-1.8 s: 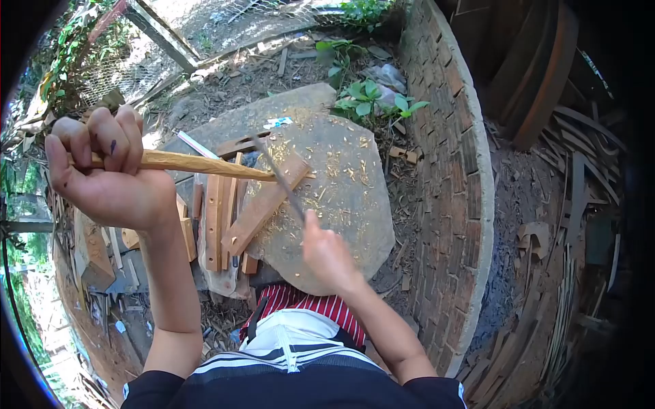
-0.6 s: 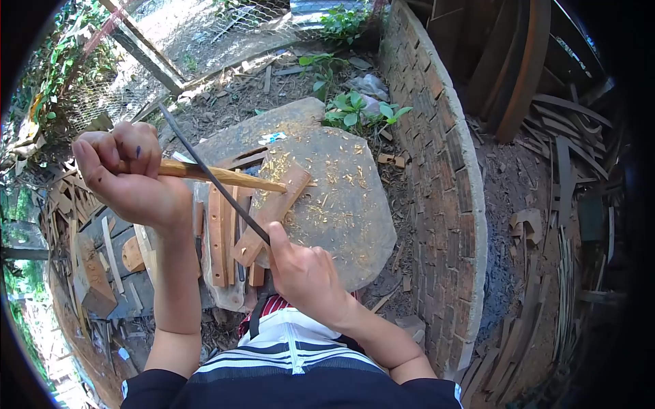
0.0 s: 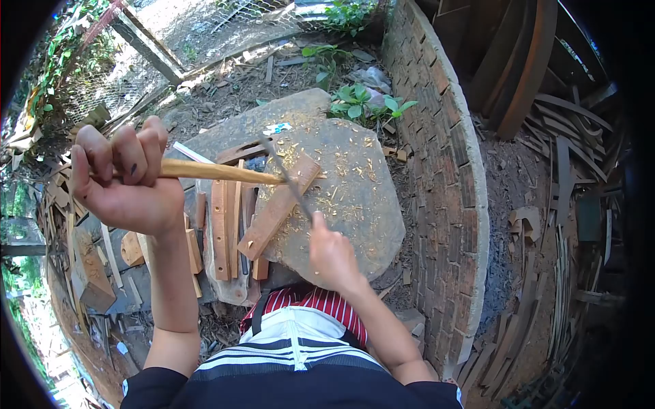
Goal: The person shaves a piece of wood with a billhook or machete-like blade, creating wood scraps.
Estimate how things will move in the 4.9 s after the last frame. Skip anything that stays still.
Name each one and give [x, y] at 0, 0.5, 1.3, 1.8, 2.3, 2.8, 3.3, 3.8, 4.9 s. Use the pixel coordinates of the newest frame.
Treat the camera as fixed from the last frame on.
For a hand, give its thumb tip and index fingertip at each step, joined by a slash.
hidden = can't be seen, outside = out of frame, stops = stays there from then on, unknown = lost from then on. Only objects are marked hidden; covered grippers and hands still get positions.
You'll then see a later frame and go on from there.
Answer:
long tapered wooden stick: [205, 171] [214, 168] [228, 175] [200, 170] [192, 172] [211, 160] [236, 155] [233, 147] [232, 137]
billhook with curved blade: [298, 194] [310, 190] [310, 194] [292, 196] [303, 190] [300, 190] [311, 191] [305, 187] [301, 175]
left hand: [71, 148]/[105, 176] [63, 139]/[100, 160] [60, 160]/[109, 175] [63, 150]/[103, 172] [61, 159]/[107, 170] [82, 110]/[126, 141] [104, 59]/[168, 92] [112, 52]/[156, 88] [135, 17]/[170, 63]
right hand: [318, 238]/[319, 221] [322, 229]/[323, 208] [321, 226]/[324, 204] [309, 237]/[312, 215] [318, 230]/[322, 215] [315, 229]/[323, 212] [325, 228]/[331, 208] [320, 223]/[324, 205] [320, 217]/[325, 196]

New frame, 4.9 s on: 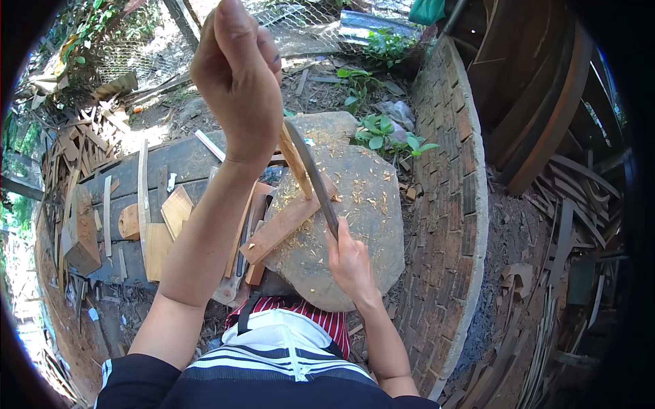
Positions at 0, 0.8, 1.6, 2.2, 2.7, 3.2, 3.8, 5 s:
long tapered wooden stick: [289, 148] [249, 141] [230, 153] [236, 157] [238, 154] [234, 151] [235, 177] [253, 166]
billhook with curved blade: [321, 194] [327, 201] [314, 177] [313, 192] [312, 193] [312, 193] [309, 188] [322, 198]
left hand: outside/[244, 57] [157, 35]/[196, 77] [138, 68]/[169, 104] [142, 56]/[183, 87] [140, 70]/[184, 88] [132, 69]/[179, 90] [128, 80]/[180, 100] [162, 45]/[209, 70]
right hand: [330, 238]/[339, 219] [334, 228]/[339, 220] [320, 228]/[328, 205] [322, 233]/[331, 221] [325, 231]/[331, 219] [323, 228]/[333, 214] [324, 227]/[331, 213] [329, 227]/[338, 218]

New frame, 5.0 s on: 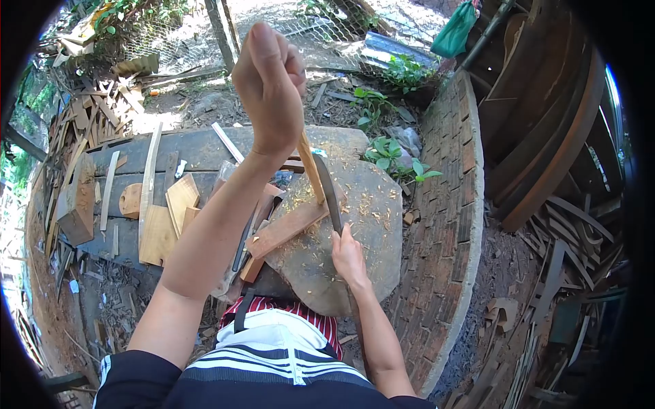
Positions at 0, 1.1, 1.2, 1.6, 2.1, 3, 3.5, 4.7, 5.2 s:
long tapered wooden stick: [305, 152] [303, 136] [309, 138] [302, 136] [300, 139] [295, 145] [295, 151] hidden [217, 217]
billhook with curved blade: [333, 204] [328, 190] [336, 185] [332, 199] [333, 194] [332, 198] [343, 177] [377, 211] [384, 216]
reddish rectangular wooden block: [293, 224] [293, 224] [293, 224] [293, 224] [293, 224] [293, 224] [293, 224] [293, 224] [308, 201]
left hand: [255, 27]/[281, 63] [251, 16]/[273, 54] [261, 17]/[282, 55] [253, 16]/[273, 53] [245, 23]/[266, 58] [234, 29]/[263, 63] [236, 37]/[268, 63] [324, 144]/[303, 159] [296, 221]/[293, 195]
right hand: [335, 232]/[344, 226] [334, 224]/[344, 215] [339, 218]/[351, 207] [335, 228]/[345, 221] [338, 227]/[346, 221] [336, 232]/[344, 224] [340, 215]/[345, 212] [368, 237]/[371, 236] [372, 238]/[372, 242]

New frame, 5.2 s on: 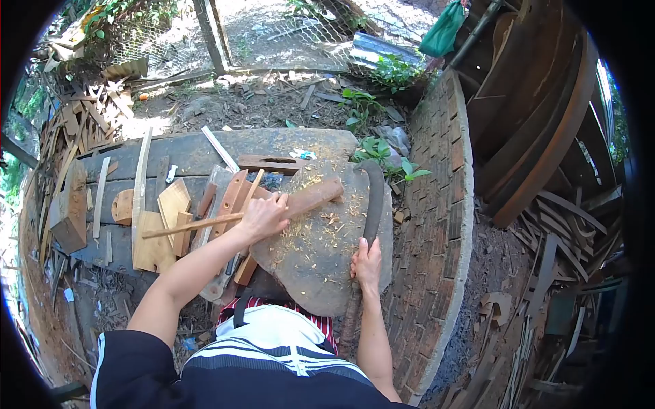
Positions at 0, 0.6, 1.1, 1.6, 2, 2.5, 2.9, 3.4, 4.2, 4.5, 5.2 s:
long tapered wooden stick: [210, 222] [240, 142] [311, 226] [322, 255] [277, 252] [252, 206] [274, 120] [272, 106] [275, 103] [277, 107] [303, 115]
billhook with curved blade: [374, 217] [372, 219] [390, 223] [413, 233] [404, 214] [377, 244] [366, 230] [359, 228] [326, 196] [325, 197] [336, 133]
reddish rectangular wooden block: [299, 203] [297, 193] [297, 193] [297, 193] [297, 193] [305, 191] [298, 195] stops
left hand: [287, 224]/[283, 198] [181, 46]/[245, 62] [189, 158]/[207, 163] [227, 196]/[215, 188] [340, 261]/[346, 244] [301, 207]/[291, 187] [298, 82]/[299, 89] [267, 83]/[271, 77] [220, 34]/[253, 51] [222, 39]/[255, 42] [259, 31]/[285, 66]
right hand: [363, 238]/[363, 242] [359, 238]/[361, 240] [381, 262]/[377, 237] [389, 276]/[395, 247] [375, 266]/[384, 237] [363, 274]/[365, 262] [356, 258]/[355, 249] [351, 254]/[347, 250] [329, 234]/[330, 232] [327, 231]/[329, 228] [334, 190]/[341, 178]

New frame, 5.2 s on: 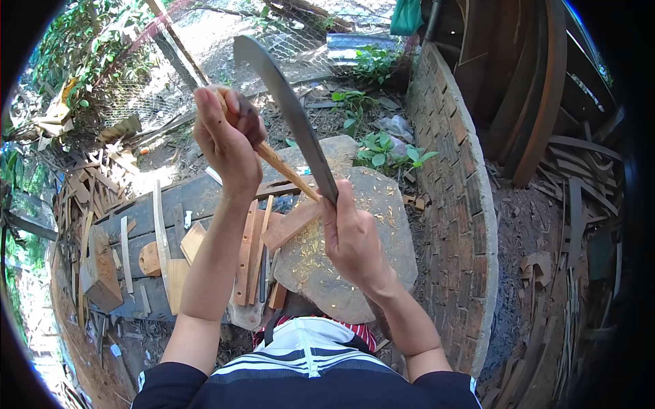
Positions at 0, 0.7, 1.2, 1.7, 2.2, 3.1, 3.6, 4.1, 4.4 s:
long tapered wooden stick: [266, 152] [235, 177] [246, 175] [265, 189] [294, 198] [273, 164] [296, 160] [286, 157] [275, 164]
billhook with curved blade: [312, 153] [316, 202] [312, 202] [322, 203] [314, 204] [343, 209] [350, 158] [324, 160] [330, 198]
left hand: [197, 91]/[236, 111] [156, 138]/[186, 161] [167, 136]/[192, 164] [181, 154]/[201, 185] [217, 176]/[228, 202] [201, 79]/[227, 117] [218, 83]/[249, 104] [201, 92]/[232, 114] [177, 115]/[213, 133]
right hand: [324, 209]/[330, 195] [332, 231]/[337, 225] [328, 233]/[334, 222] [338, 237]/[343, 228] [333, 244]/[339, 231] [354, 245]/[360, 230] [356, 212]/[363, 188] [341, 215]/[344, 194] [345, 238]/[350, 223]

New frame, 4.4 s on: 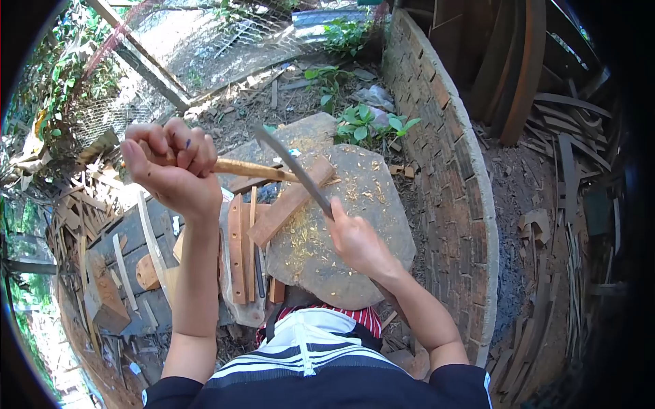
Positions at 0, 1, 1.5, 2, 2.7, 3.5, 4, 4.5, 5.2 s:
long tapered wooden stick: [235, 167] [231, 170] [268, 148] [273, 147] [255, 154] [251, 153] [258, 149] [260, 145] [257, 142]
billhook with curved blade: [311, 186] [316, 188] [316, 170] [312, 169] [300, 152] [292, 161] [301, 153] [320, 156] [302, 151]
left hand: [118, 138]/[161, 147] [128, 144]/[158, 156] [179, 65]/[209, 98] [182, 65]/[217, 106] [159, 93]/[192, 120] [153, 89]/[184, 119] [170, 83]/[199, 112] [168, 72]/[195, 104] [166, 74]/[195, 102]
right hand: [333, 226]/[336, 210] [329, 217]/[335, 202] [333, 207]/[338, 195] [330, 206]/[333, 197] [315, 200]/[321, 190] [319, 195]/[321, 177] [320, 191]/[324, 166] [337, 198]/[341, 176] [321, 194]/[324, 177]

